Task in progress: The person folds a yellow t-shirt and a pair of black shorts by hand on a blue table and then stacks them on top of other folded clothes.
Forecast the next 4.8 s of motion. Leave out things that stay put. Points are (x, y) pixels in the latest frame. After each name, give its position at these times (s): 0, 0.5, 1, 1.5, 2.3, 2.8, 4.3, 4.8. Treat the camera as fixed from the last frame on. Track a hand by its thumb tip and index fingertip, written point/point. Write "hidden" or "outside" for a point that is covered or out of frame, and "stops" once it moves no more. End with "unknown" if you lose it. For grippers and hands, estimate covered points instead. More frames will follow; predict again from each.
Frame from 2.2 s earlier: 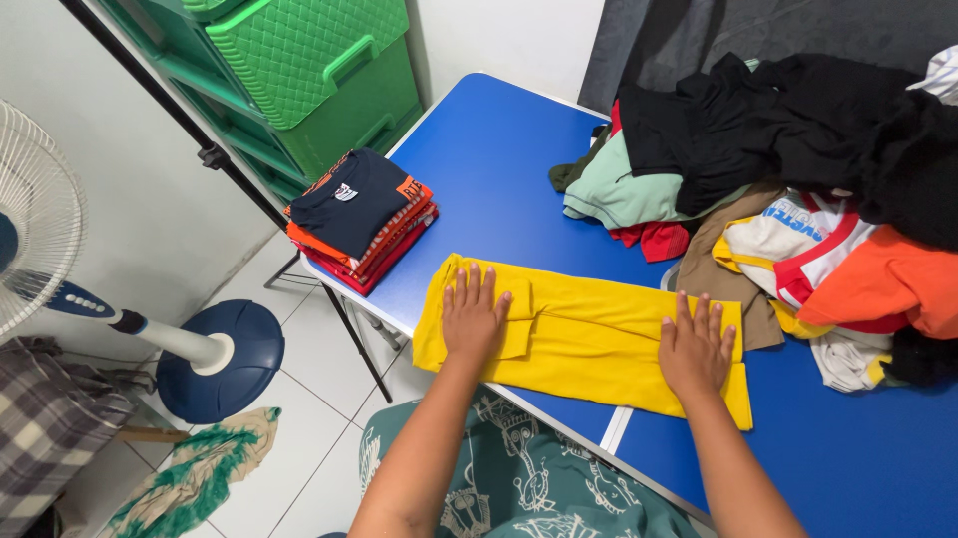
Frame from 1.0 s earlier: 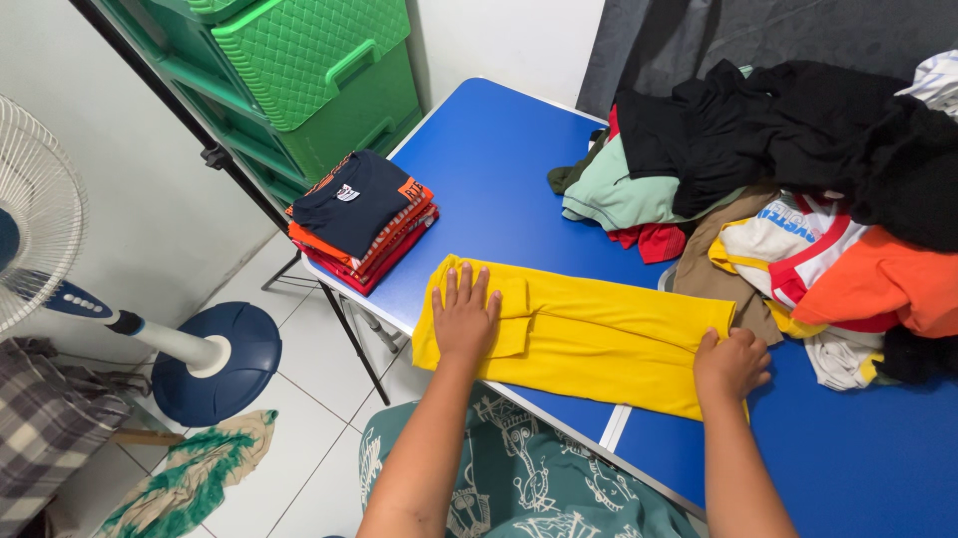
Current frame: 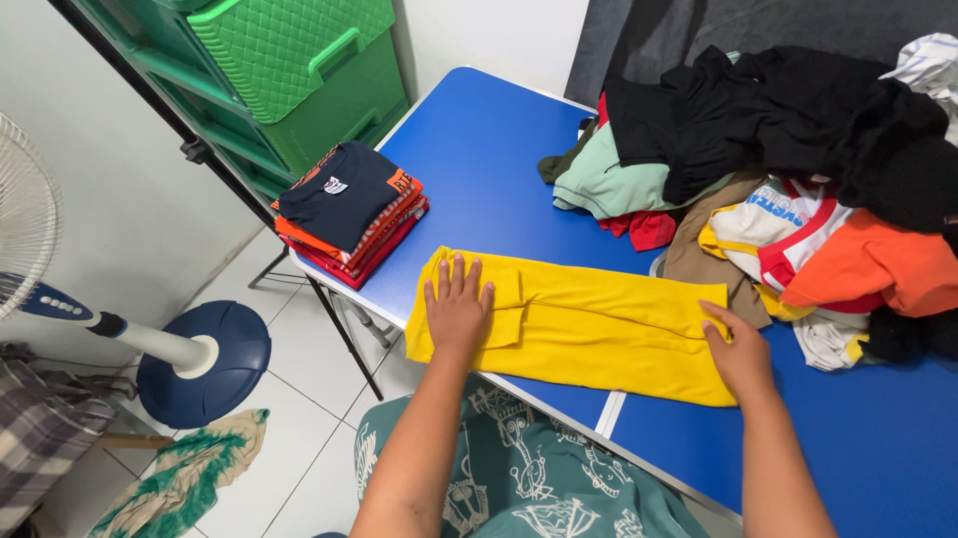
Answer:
yellow t-shirt: (573, 327) (568, 324) (527, 315) (516, 316) stops
right hand: (706, 324)/(712, 301) (688, 319)/(694, 295) (578, 302)/(580, 271) (550, 309)/(547, 283) (540, 300)/(550, 271) (554, 308)/(565, 278) (557, 315)/(562, 281) (568, 315)/(566, 300)

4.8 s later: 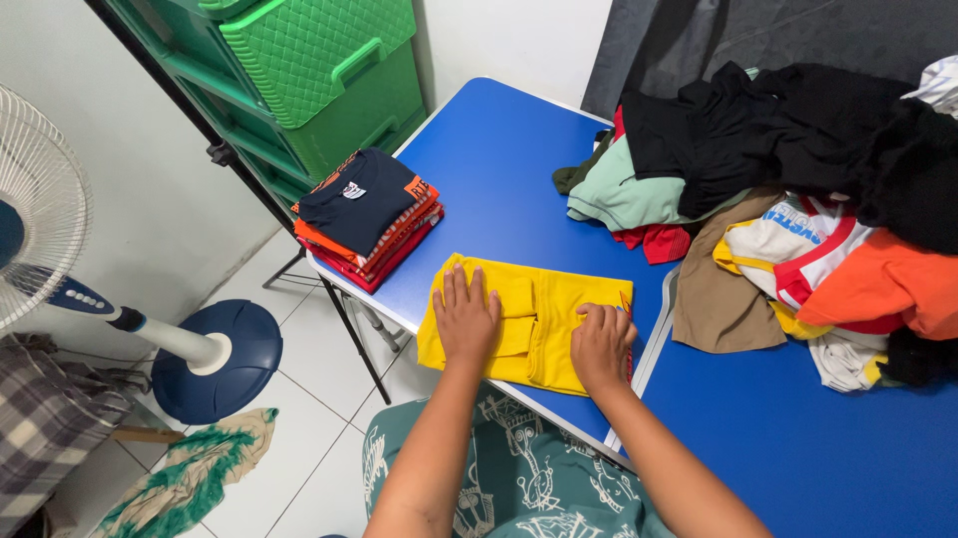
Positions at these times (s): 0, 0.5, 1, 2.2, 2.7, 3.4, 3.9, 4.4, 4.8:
left hand: (493, 294)/(476, 268) (492, 294)/(474, 271) (478, 292)/(447, 271) (463, 301)/(428, 306) (462, 301)/(464, 293) (451, 301)/(449, 270) (512, 288)/(480, 240) (574, 312)/(563, 269) (510, 293)/(520, 290)
right hand: (583, 326)/(582, 311) (582, 329)/(582, 314) (581, 330)/(581, 315) (581, 330)/(583, 315) (582, 329)/(582, 315) (564, 326)/(561, 311) (556, 319)/(554, 303) (592, 287)/(580, 275) (572, 293)/(583, 276)

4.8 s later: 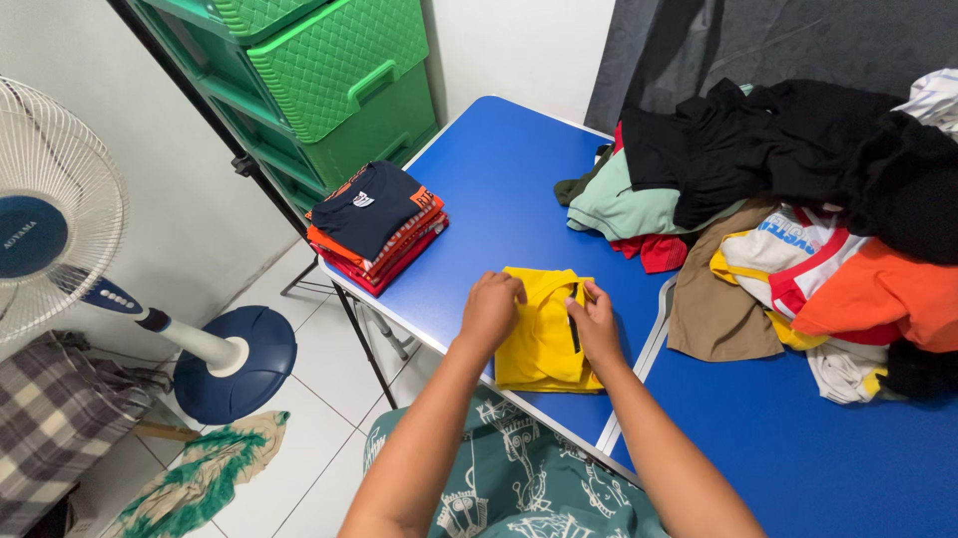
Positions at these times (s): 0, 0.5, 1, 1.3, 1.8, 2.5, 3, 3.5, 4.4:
yellow t-shirt: (545, 332) (547, 333) (550, 334) (555, 343) (554, 345) (553, 350) (531, 335) stops
left hand: (508, 297)/(518, 295) (500, 342)/(528, 325) (546, 379)/(537, 354) (569, 388)/(537, 362) (506, 320)/(503, 292) (511, 332)/(503, 310) (478, 332)/(471, 312) (490, 323)/(487, 304) (501, 329)/(491, 304)
right hand: (571, 299)/(582, 283) (556, 309)/(583, 282) (561, 321)/(583, 282) (578, 354)/(581, 305) (574, 358)/(585, 321) (585, 357)/(588, 326) (552, 333)/(556, 305) (560, 335)/(560, 310) (568, 335)/(561, 304)

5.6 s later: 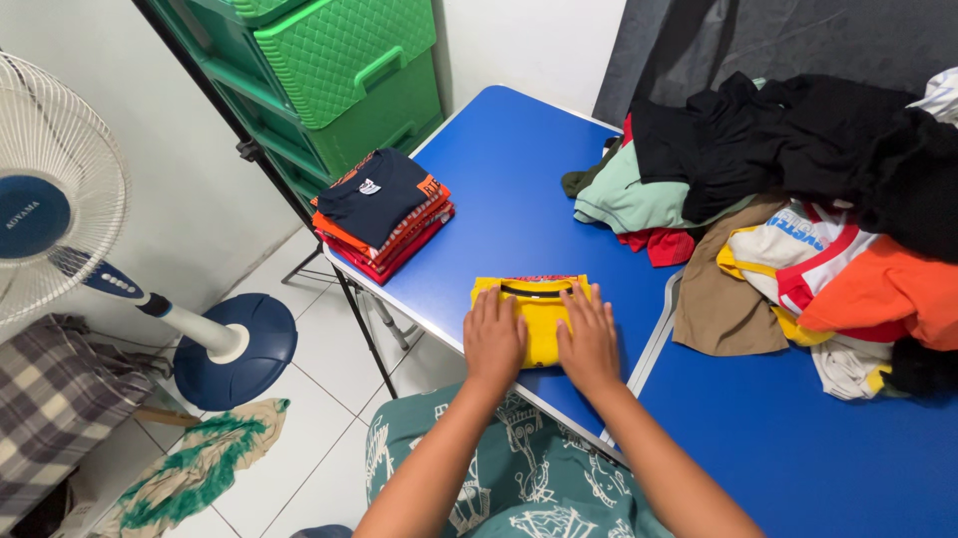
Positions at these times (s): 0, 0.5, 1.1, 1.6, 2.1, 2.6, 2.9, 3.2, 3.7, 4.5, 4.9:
yellow t-shirt: (537, 320) (534, 321) (534, 321) (516, 310) (481, 288) (449, 270) (442, 262) (445, 265) (447, 276) stops
left hand: (517, 318)/(509, 296) (530, 327)/(513, 295) (528, 329)/(511, 294) (519, 319)/(489, 290) (488, 303)/(453, 280) (461, 289)/(425, 273) (452, 281)/(418, 264) (405, 263)/(396, 250) (383, 241)/(366, 211) (367, 218)/(372, 223) (367, 217)/(349, 204)
right hand: (562, 322)/(567, 292) (548, 334)/(559, 297) (546, 335)/(564, 300) (541, 320)/(550, 301) (512, 286)/(511, 273) (484, 265)/(480, 254) (476, 256)/(472, 245) (468, 227)/(468, 222) (440, 204)/(442, 194) (418, 188)/(427, 194) (420, 190)/(425, 194)

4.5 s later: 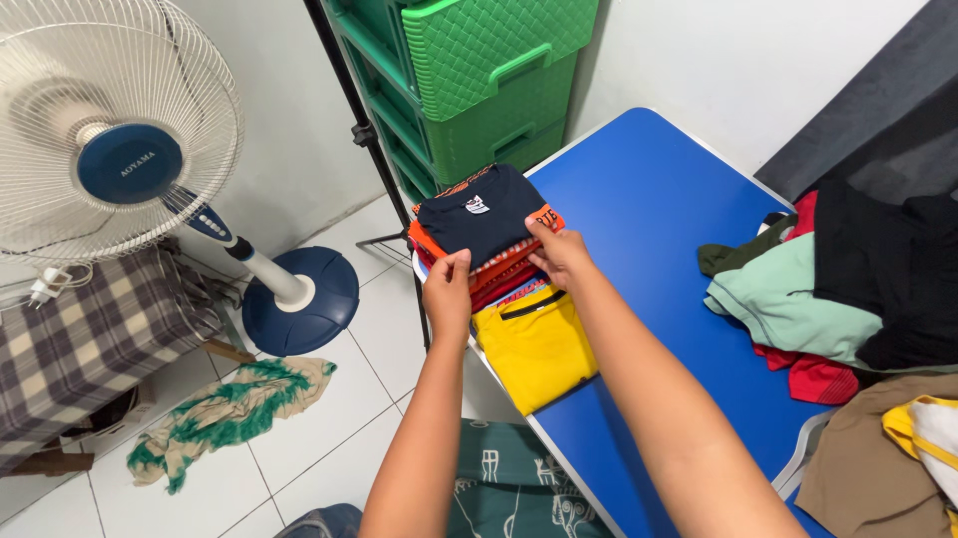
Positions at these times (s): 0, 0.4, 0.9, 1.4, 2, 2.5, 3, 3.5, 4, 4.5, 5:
yellow t-shirt: (536, 344) (536, 344) (536, 344) (536, 344) (536, 344) (536, 344) (536, 344) (560, 378) (564, 392) (572, 413) (560, 344)
bundle of folded navy and orange shirts: (482, 218) (481, 217) (480, 218) (484, 220) (510, 269) (540, 314) (542, 327) (541, 331) (546, 344) (559, 360) (543, 293)
left hand: (467, 254)/(470, 257) (467, 252)/(450, 228) (469, 258)/(443, 230) (471, 258)/(456, 234) (488, 305)/(479, 269) (519, 357)/(508, 305) (526, 364)/(515, 326) (520, 369)/(471, 360) (513, 375)/(504, 380) (531, 406)/(507, 360) (502, 316)/(485, 299)
right hand: (529, 220)/(534, 225) (529, 223)/(533, 227) (528, 224)/(535, 234) (522, 228)/(523, 245) (557, 263)/(556, 258) (588, 311)/(581, 285) (584, 312)/(591, 302) (580, 320)/(604, 314) (584, 336)/(600, 350) (600, 361)/(597, 338) (589, 289)/(584, 269)

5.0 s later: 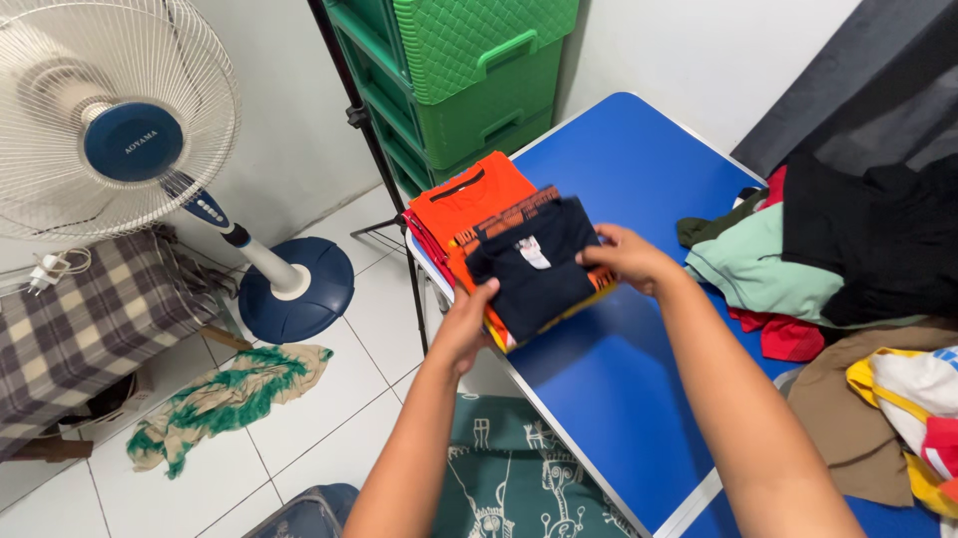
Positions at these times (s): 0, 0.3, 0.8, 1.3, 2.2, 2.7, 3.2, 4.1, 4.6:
yellow t-shirt: (552, 309) (508, 249) (493, 219) (494, 223) (495, 228) stops
bundle of folded navy and orange shirts: (536, 265) (497, 203) (480, 179) (477, 185) stops
left hand: (497, 284)/(482, 272) (467, 220)/(452, 210) (451, 197)/(435, 187) (447, 203)/(436, 194) (456, 216)/(429, 221) (448, 216)/(431, 205) (470, 181)/(441, 152) (479, 197)/(455, 175) (479, 198)/(456, 175)
right hand: (580, 261)/(575, 244) (546, 190)/(541, 174) (528, 161)/(526, 146) (523, 169)/(521, 159) (524, 177)/(541, 207) (525, 174)/(533, 196) (500, 174)/(502, 139) (489, 197)/(485, 168) (490, 196)/(486, 167)

